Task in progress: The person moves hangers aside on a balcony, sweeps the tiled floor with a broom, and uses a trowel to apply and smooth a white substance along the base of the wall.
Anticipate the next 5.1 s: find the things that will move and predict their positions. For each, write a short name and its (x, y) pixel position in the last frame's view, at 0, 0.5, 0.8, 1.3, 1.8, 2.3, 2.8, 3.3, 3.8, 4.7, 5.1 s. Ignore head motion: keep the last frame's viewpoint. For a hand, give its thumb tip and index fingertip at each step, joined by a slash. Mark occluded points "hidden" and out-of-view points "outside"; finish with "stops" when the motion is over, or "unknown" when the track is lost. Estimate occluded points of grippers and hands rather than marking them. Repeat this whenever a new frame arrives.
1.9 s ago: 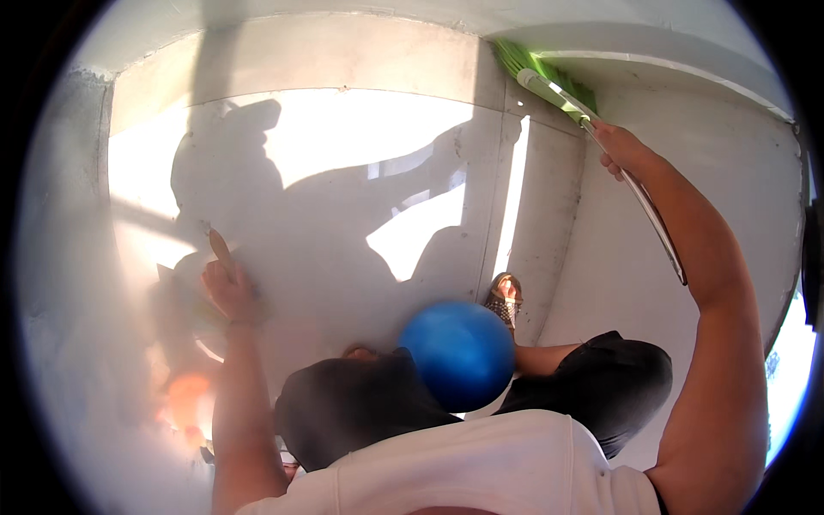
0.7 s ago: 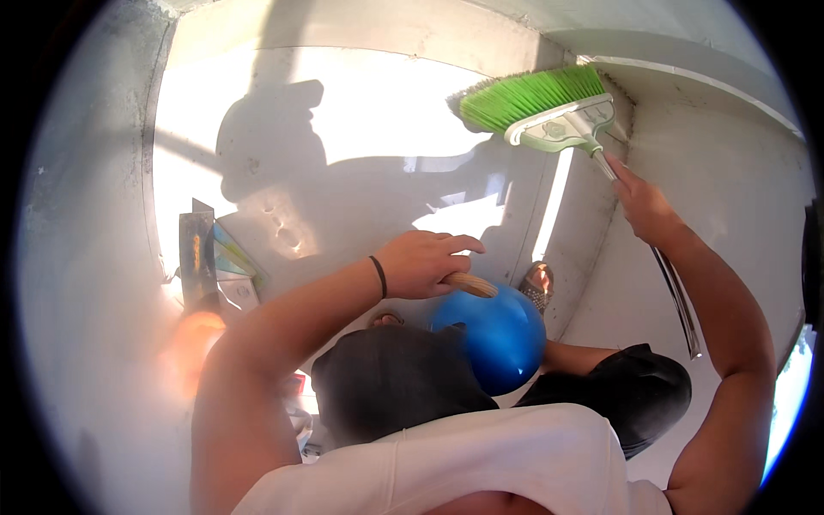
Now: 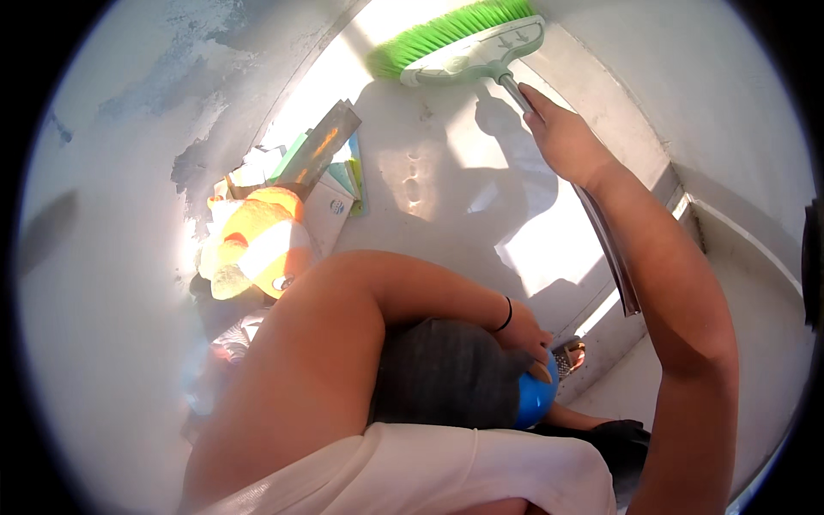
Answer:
green-bristled broom with short metal handle: (489, 62) (634, 309) (629, 279) (531, 178) (569, 207) (449, 148) (463, 157) stops
wooden-handled paintbrush: (538, 371) (519, 391) (509, 282) (485, 277) (428, 242) (459, 203) (485, 188) (502, 190) stops
metal trowel with green handle: (318, 148) (318, 148) (318, 148) (318, 148) (318, 148) (318, 148) (320, 147) (431, 65) (484, 121) (526, 175) (633, 265)
blue ball: (528, 384) (533, 378) (520, 356) stops
left hand: (499, 345)/(542, 368) (500, 372)/(523, 392) (513, 294)/(515, 281) (525, 254)/(534, 247) (444, 195)/(451, 201) (462, 148)/(470, 160) (314, 146)/(303, 133) (400, 40)/(403, 45) (475, 127)/(482, 132) (523, 147)/(517, 157) (546, 177)/(542, 155)
right hand: (531, 114)/(525, 88) (670, 368)/(664, 341) (653, 361)/(652, 337) (591, 279)/(577, 254) (608, 284)/(606, 277) (477, 260)/(463, 230) (503, 222)/(507, 194) (492, 187)/(510, 128) (508, 196)/(511, 151) (541, 194)/(541, 163) (641, 288)/(646, 251)

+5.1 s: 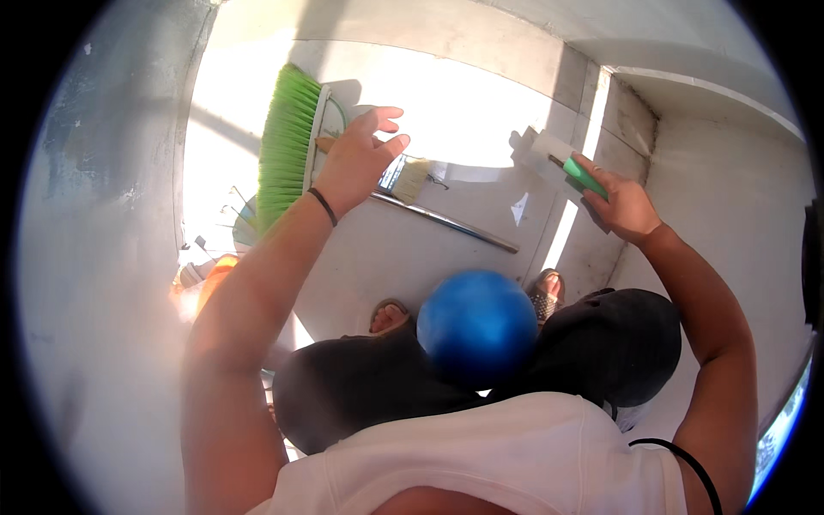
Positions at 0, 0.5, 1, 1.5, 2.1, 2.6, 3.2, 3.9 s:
green-bristled broom with short metal handle: (315, 161) (315, 161) (322, 181) (330, 182) (330, 179) (328, 179) (330, 180) (336, 178)
metal trowel with green handle: (570, 174) (562, 186) (572, 197) (560, 154) (550, 135) (591, 194) stops
left hand: (405, 139)/(398, 117) (312, 137)/(306, 116) (294, 138)/(283, 117) (315, 144)/(305, 114) (330, 144)/(305, 109) (326, 146)/(304, 110) (324, 145)/(303, 110) (330, 141)/(308, 108)
right hand: (592, 195)/(578, 152) (578, 196)/(568, 160) (587, 203)/(581, 167) (581, 166)/(573, 130) (568, 146)/(558, 110) (605, 203)/(611, 171) (606, 199)/(615, 166) (606, 201)/(615, 175)

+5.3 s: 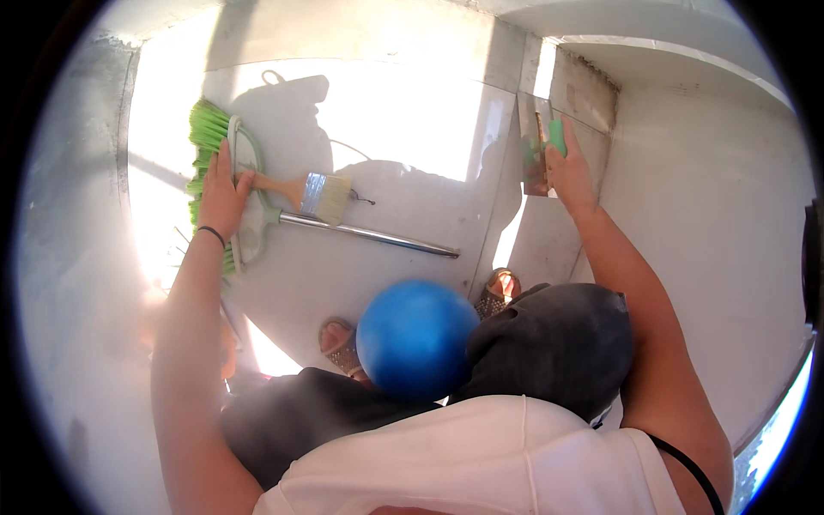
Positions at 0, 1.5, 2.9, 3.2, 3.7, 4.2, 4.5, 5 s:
metal trowel with green handle: (541, 143) (537, 79) (570, 136) (568, 130) (568, 117) (547, 86) (541, 86) (562, 110)
left hand: (249, 171)/(225, 139) (242, 161)/(241, 133) stops
right hand: (552, 148)/(564, 120) (546, 71)/(552, 55) (582, 126)/(591, 109) (584, 119)/(591, 104) (577, 118)/(588, 104) (555, 92)/(568, 77) (548, 85)/(562, 69) (566, 108)/(580, 90)

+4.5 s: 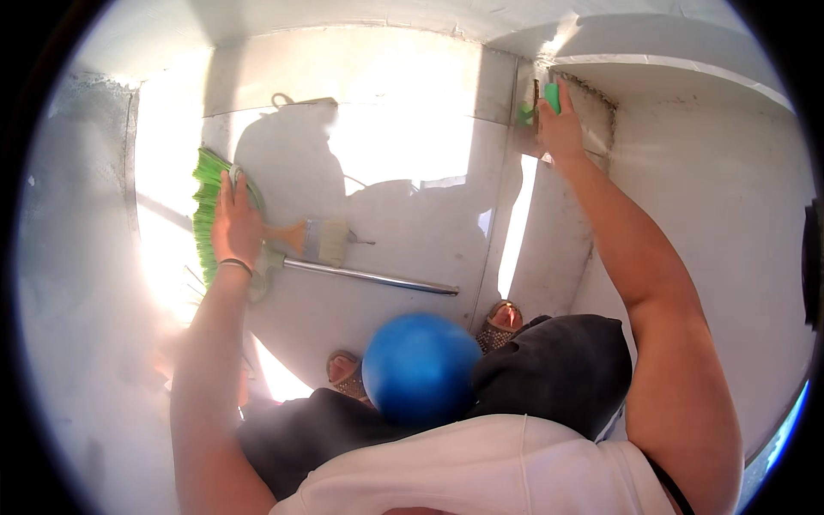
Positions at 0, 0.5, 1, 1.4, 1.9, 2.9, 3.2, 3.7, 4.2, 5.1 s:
metal trowel with green handle: (538, 109) (561, 133) (581, 149) (588, 195) (595, 184) (598, 160) (604, 151) (595, 159) (588, 152) (597, 136)
right hand: (545, 108)/(560, 89) (565, 131)/(579, 110) (592, 141)/(605, 126) (599, 191)/(612, 176) (600, 190)/(613, 175) (609, 162)/(621, 147) (616, 154)/(625, 138) (603, 162)/(619, 145) (599, 147)/(610, 134) (598, 139)/(610, 125)

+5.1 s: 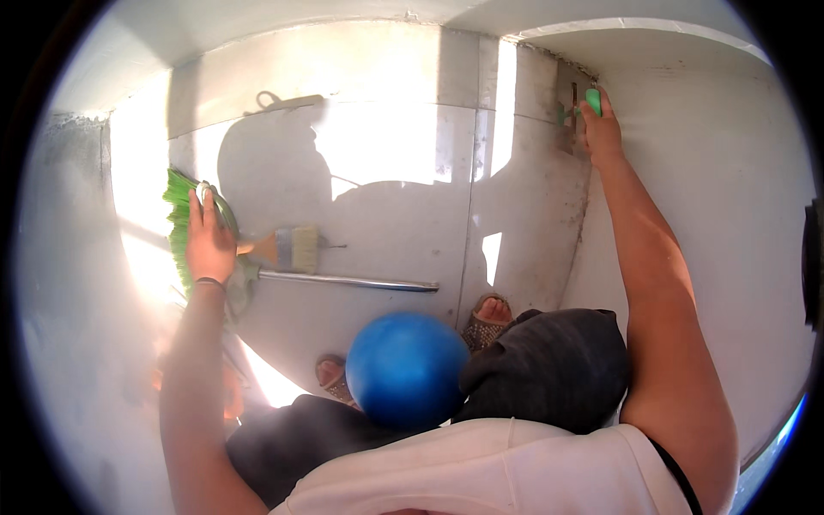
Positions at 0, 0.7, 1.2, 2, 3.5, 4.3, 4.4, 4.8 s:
metal trowel with green handle: (575, 109) (540, 131) (523, 123) (494, 118) (517, 117) (519, 99) (501, 88) (514, 91)
right hand: (577, 112)/(590, 96) (556, 128)/(568, 101) (528, 121)/(546, 97) (507, 102)/(520, 73) (529, 115)/(510, 82) (538, 93)/(507, 66) (530, 91)/(495, 67) (533, 86)/(498, 58)

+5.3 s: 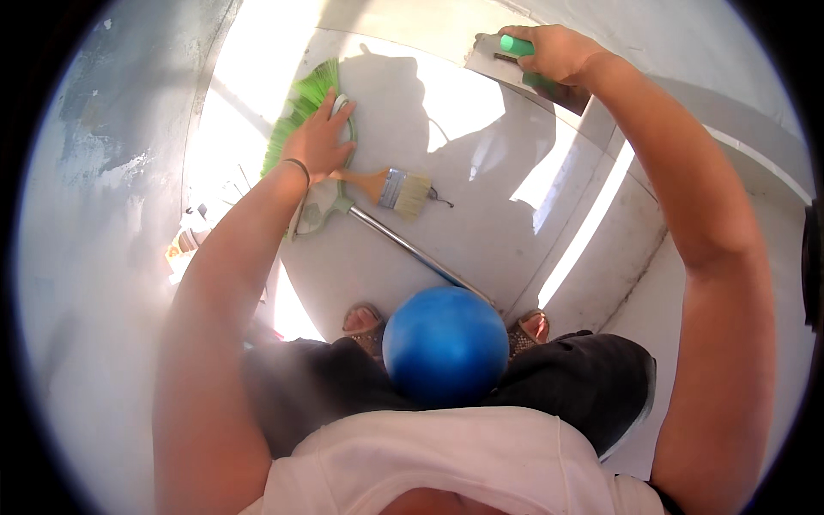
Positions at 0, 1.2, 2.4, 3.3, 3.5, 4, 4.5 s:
metal trowel with green handle: (521, 68) (508, 64) (511, 113) (512, 105) (534, 120) (414, 68) (393, 74)
right hand: (527, 62)/(504, 33) (517, 49)/(517, 29) (524, 107)/(512, 81) (525, 101)/(509, 78) (543, 113)/(528, 90) (411, 55)/(399, 37) (381, 52)/(378, 33)

